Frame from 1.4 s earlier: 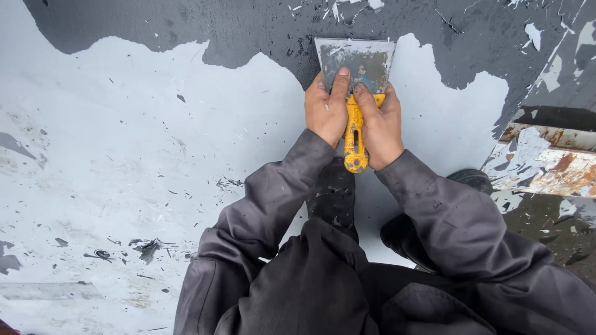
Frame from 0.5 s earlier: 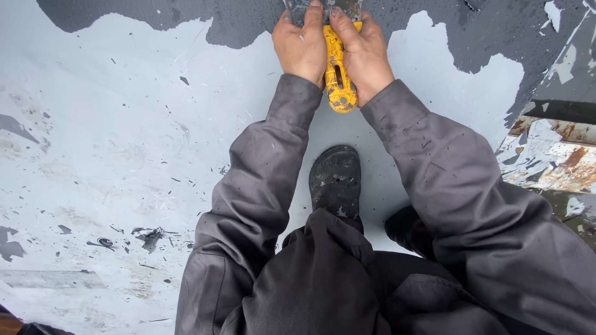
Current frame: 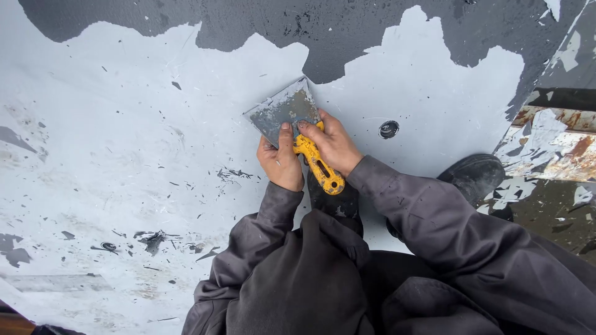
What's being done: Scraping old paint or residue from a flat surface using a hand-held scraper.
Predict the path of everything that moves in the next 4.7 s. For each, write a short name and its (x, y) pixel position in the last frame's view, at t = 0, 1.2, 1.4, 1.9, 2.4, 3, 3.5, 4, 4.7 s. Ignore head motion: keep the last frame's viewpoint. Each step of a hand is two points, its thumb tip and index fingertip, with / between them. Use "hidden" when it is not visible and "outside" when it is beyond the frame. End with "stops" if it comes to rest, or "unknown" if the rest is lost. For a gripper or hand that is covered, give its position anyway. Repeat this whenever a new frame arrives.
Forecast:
wide metal scraper with yellow handle: (295, 132) (389, 107) (385, 101) (289, 84) (398, 97) (394, 94) (331, 120) (331, 133) (336, 134)
left hand: (285, 127)/(287, 120) (376, 91)/(381, 96) (369, 89)/(377, 91) (271, 85)/(287, 77) (376, 81)/(386, 84) (370, 82)/(381, 84) (308, 111)/(326, 110) (310, 107)/(312, 117) (310, 112)/(320, 118)
right hand: (305, 125)/(298, 116) (388, 106)/(399, 92) (384, 100)/(393, 84) (286, 89)/(299, 61) (393, 98)/(401, 79) (390, 92)/(396, 76) (332, 116)/(330, 101) (339, 118)/(336, 116) (341, 121)/(335, 116)

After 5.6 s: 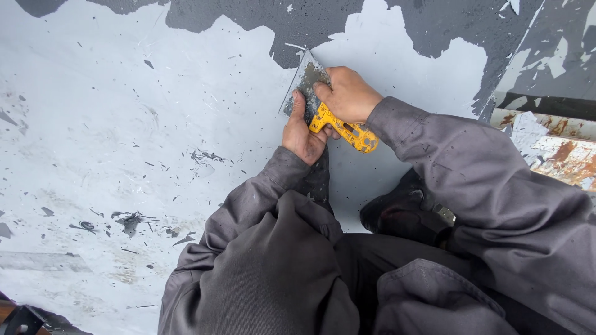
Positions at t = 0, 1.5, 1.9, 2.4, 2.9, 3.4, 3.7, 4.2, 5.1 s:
wide metal scraper with yellow handle: (320, 105) (272, 43) (345, 73) (327, 58) (324, 58) (323, 46) (324, 47) (316, 63) (292, 95)
left hand: (293, 91)/(324, 95) (246, 27)/(250, 41) (325, 47)/(340, 58) (305, 42)/(320, 50) (299, 41)/(317, 46) (299, 33)/(322, 37) (297, 33)/(322, 31) (292, 55)/(318, 55) (269, 71)/(286, 76)
right hand: (316, 85)/(320, 81) (275, 36)/(275, 35) (338, 72)/(351, 52) (321, 55)/(332, 39) (314, 56)/(325, 39) (315, 42)/(328, 23) (317, 45)/(333, 25) (313, 66)/(332, 46) (288, 87)/(305, 72)

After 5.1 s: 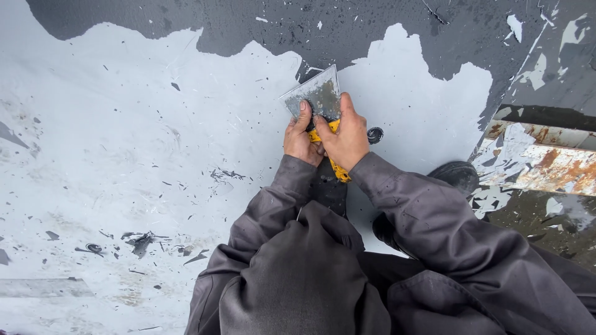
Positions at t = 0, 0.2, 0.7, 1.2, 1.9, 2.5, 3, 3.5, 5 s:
wide metal scraper with yellow handle: (322, 119) (321, 123) (296, 134) (316, 134) (314, 78) (283, 119) (271, 125) (262, 86) (302, 106)
left hand: (302, 98)/(315, 101) (298, 112)/(303, 118) (281, 116)/(288, 117) (298, 117)/(302, 123) (293, 71)/(299, 75) (266, 96)/(268, 100) (267, 97)/(264, 100) (259, 62)/(260, 62) (288, 86)/(291, 84)
right hand: (320, 113)/(336, 98) (316, 122)/(324, 108) (303, 117)/(294, 115) (323, 123)/(316, 118) (319, 67)/(311, 71) (292, 101)/(287, 106) (288, 111)/(280, 112) (278, 81)/(270, 84) (307, 118)/(297, 134)

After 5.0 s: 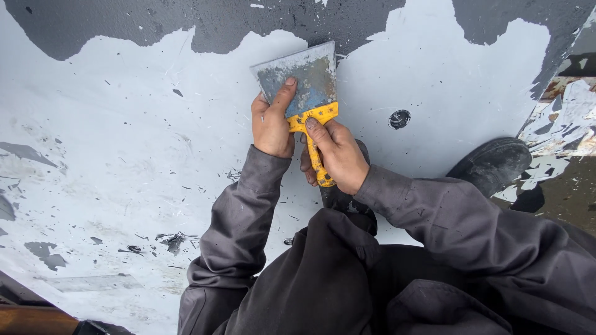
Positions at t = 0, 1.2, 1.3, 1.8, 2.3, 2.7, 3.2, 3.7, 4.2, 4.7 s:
wide metal scraper with yellow handle: (307, 105) (324, 120) (322, 117) (311, 112) (301, 109) (302, 107) (302, 107) (321, 118) (373, 108) (349, 115)
left hand: (289, 84)/(294, 80) (315, 90)/(317, 103) (314, 86)/(318, 93) (313, 83)/(312, 90) (311, 80)/(293, 85) (313, 75)/(301, 79) (314, 76)/(299, 76) (317, 88)/(315, 93) (355, 83)/(356, 80) (327, 93)/(330, 105)
right hand: (313, 120)/(305, 137) (329, 111)/(331, 105) (325, 109)/(328, 107) (316, 109)/(314, 109) (311, 106)/(303, 109) (312, 105)/(307, 108) (314, 106)/(309, 106) (326, 110)/(327, 106) (376, 100)/(375, 95) (351, 105)/(354, 99)

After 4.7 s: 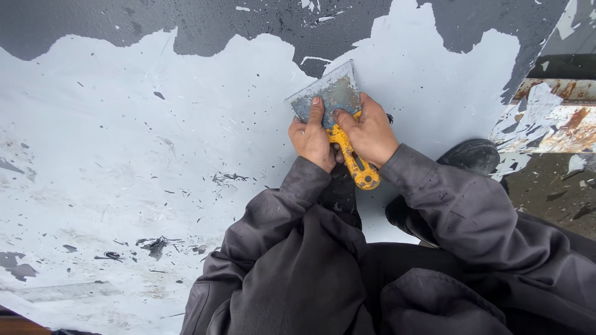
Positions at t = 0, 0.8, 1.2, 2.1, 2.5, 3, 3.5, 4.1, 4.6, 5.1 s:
wide metal scraper with yellow handle: (336, 120) (342, 115) (308, 36) (322, 118) (319, 68) (342, 107) (348, 137) (306, 130) (292, 112) (287, 105)
left hand: (314, 98)/(317, 110) (318, 96)/(322, 102) (272, 21)/(278, 50) (305, 90)/(310, 99) (298, 37)/(300, 61) (318, 89)/(328, 89) (337, 111)/(338, 107) (295, 102)/(295, 102) (287, 75)/(278, 85) (287, 64)/(276, 80)
right hand: (339, 111)/(341, 104) (344, 106)/(342, 97) (302, 28)/(305, 17) (323, 105)/(332, 97) (319, 54)/(327, 46) (344, 96)/(349, 85) (357, 126)/(355, 119) (318, 118)/(315, 113) (299, 112)/(287, 117) (297, 102)/(277, 106)

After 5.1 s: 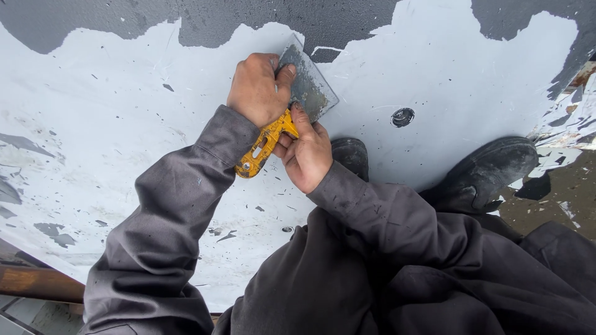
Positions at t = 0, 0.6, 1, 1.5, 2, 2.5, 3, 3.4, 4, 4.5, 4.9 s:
wide metal scraper with yellow handle: (290, 110) (284, 106) (371, 56) (340, 135) (314, 116) (363, 98) (383, 133) (399, 159) (373, 119) (372, 129) (338, 123)
left hand: (290, 67)/(279, 83) (291, 70)/(273, 58) (404, 13)/(388, 4) (319, 113)/(327, 111) (305, 74)/(303, 87) (329, 97)/(341, 109) (283, 152)/(294, 141) (267, 198)/(256, 185) (346, 106)/(352, 103) (336, 116)/(342, 108) (312, 110)/(321, 106)
right hand: (300, 107)/(281, 110) (294, 108)/(275, 111) (385, 62)/(362, 58) (347, 125)/(352, 107) (329, 104)/(333, 100) (368, 84)/(375, 66) unknown

